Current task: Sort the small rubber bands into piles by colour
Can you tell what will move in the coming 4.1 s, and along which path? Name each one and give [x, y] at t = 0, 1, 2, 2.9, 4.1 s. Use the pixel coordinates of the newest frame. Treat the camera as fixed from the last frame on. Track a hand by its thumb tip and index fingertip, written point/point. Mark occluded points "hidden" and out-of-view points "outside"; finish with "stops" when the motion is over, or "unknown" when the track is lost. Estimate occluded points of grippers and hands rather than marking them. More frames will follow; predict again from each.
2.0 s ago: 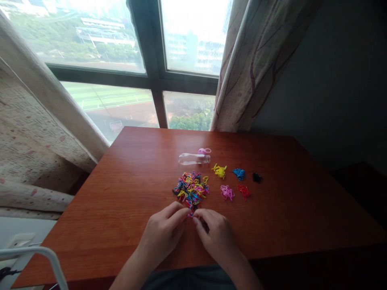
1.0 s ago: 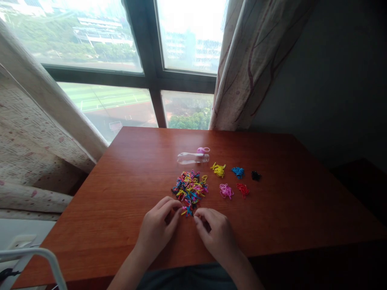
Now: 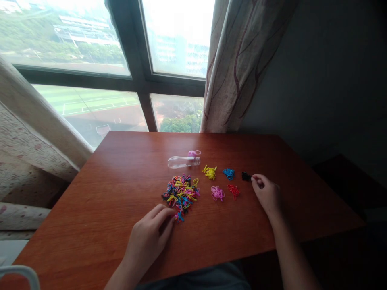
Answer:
pink rubber band: [177, 215] [217, 189] hidden hidden hidden
left hand: [173, 218]/[176, 217] [213, 192]/[215, 194] [172, 217]/[176, 217] [175, 220]/[178, 219] [174, 220]/[180, 218]
right hand: [253, 178]/[252, 179] [211, 220]/[207, 223] [209, 220]/[204, 222] [203, 217]/[198, 219] [191, 219]/[187, 221]

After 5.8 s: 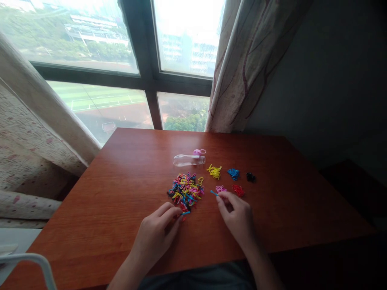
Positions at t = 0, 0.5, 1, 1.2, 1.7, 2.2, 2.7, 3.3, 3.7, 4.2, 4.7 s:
blue rubber band: [213, 193] [238, 174] hidden hidden hidden hidden hidden hidden hidden hidden hidden
blue rubber band: [186, 213] [185, 212] [191, 203] [219, 187] [236, 170] hidden hidden hidden hidden hidden hidden
black rubber band: hidden hidden hidden hidden hidden hidden [190, 208] [189, 207] [193, 206] [254, 180] [253, 179]
left hand: [180, 218]/[183, 217] [179, 216]/[182, 215] [185, 206]/[188, 205] [213, 189]/[213, 190] [238, 169]/[237, 161] [193, 183]/[196, 183] [175, 207]/[179, 207] stops
right hand: [221, 198]/[218, 199] [241, 173]/[240, 173] [218, 208]/[213, 211] [213, 212]/[209, 214] [215, 213]/[209, 213] [211, 213]/[206, 214] [197, 211]/[193, 212] [194, 212]/[190, 213] [197, 209]/[193, 210] [256, 182]/[256, 183] [254, 181]/[255, 181]

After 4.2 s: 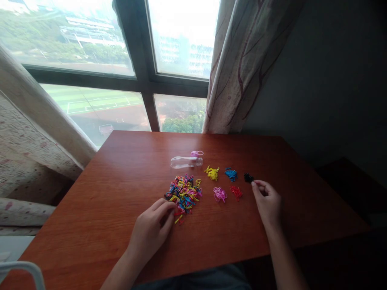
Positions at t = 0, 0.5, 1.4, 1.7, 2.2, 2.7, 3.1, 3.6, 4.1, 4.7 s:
yellow rubber band: [178, 219] [178, 219] [178, 219] [178, 219] [179, 217] [195, 193] [212, 170] hidden hidden hidden
left hand: [172, 212]/[177, 212] [173, 212]/[177, 211] [175, 213]/[179, 211] [174, 225]/[176, 225] [173, 220]/[173, 222] [192, 193]/[192, 196] [209, 166]/[209, 169] [187, 187]/[188, 189] [175, 211]/[178, 212] [174, 210]/[177, 211]
right hand: [253, 183]/[253, 184] [251, 181]/[252, 181] [205, 214]/[200, 216] [205, 213]/[200, 215] [205, 213]/[200, 215] [205, 213]/[200, 216] [205, 212]/[199, 213] [205, 213]/[200, 215] [201, 210]/[197, 213] [198, 211]/[193, 212]

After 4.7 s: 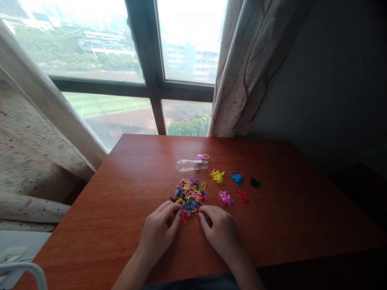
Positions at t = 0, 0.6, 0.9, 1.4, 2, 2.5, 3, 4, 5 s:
red rubber band: hidden [196, 214] [198, 213] [216, 211] [246, 200] hidden hidden hidden hidden
left hand: [180, 212]/[183, 213] [181, 212]/[183, 212] [180, 213]/[184, 212] [181, 213]/[184, 213] [180, 214]/[184, 214] [180, 214]/[184, 213] [181, 214]/[184, 213] [180, 220]/[182, 221] [181, 213]/[185, 210]
right hand: [204, 214]/[198, 215] [201, 217]/[197, 218] [204, 216]/[201, 219] [221, 213]/[217, 216] [250, 200]/[249, 202] [217, 215]/[212, 216] [205, 218]/[200, 222] [205, 219]/[199, 222] [204, 217]/[199, 218]

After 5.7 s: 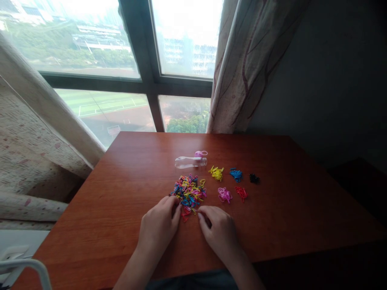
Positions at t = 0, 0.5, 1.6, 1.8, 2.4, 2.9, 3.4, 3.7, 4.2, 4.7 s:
pale pink rubber band: hidden hidden hidden hidden hidden hidden hidden hidden [194, 213] [195, 225]
left hand: [178, 207]/[179, 206] [174, 207]/[176, 210] [193, 198]/[195, 199] [181, 209]/[184, 210] [181, 213]/[184, 212] stops
right hand: [203, 215]/[198, 216] [203, 215]/[198, 216] [203, 215]/[198, 218] [204, 214]/[198, 215] [202, 208]/[198, 204] [200, 210]/[197, 213] [202, 211]/[197, 210] [202, 211]/[198, 215] [201, 214]/[198, 217] [207, 208]/[205, 211]

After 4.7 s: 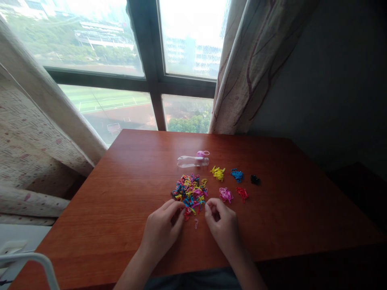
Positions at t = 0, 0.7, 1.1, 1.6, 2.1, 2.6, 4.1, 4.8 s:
blue rubber band: [204, 205] [242, 177] hidden hidden hidden hidden hidden hidden
pale pink rubber band: [197, 223] [197, 223] [197, 223] [197, 223] [217, 198] hidden hidden hidden
left hand: [183, 211]/[187, 211] [183, 212]/[186, 212] [183, 215]/[187, 214] [194, 229]/[195, 229] [212, 199]/[213, 202] [215, 189]/[216, 191] [182, 218]/[185, 218] [181, 219]/[185, 219]
right hand: [209, 207]/[207, 210] [246, 178]/[245, 179] [228, 203]/[225, 205] [217, 214]/[215, 218] [218, 214]/[216, 220] [219, 213]/[215, 218] stops

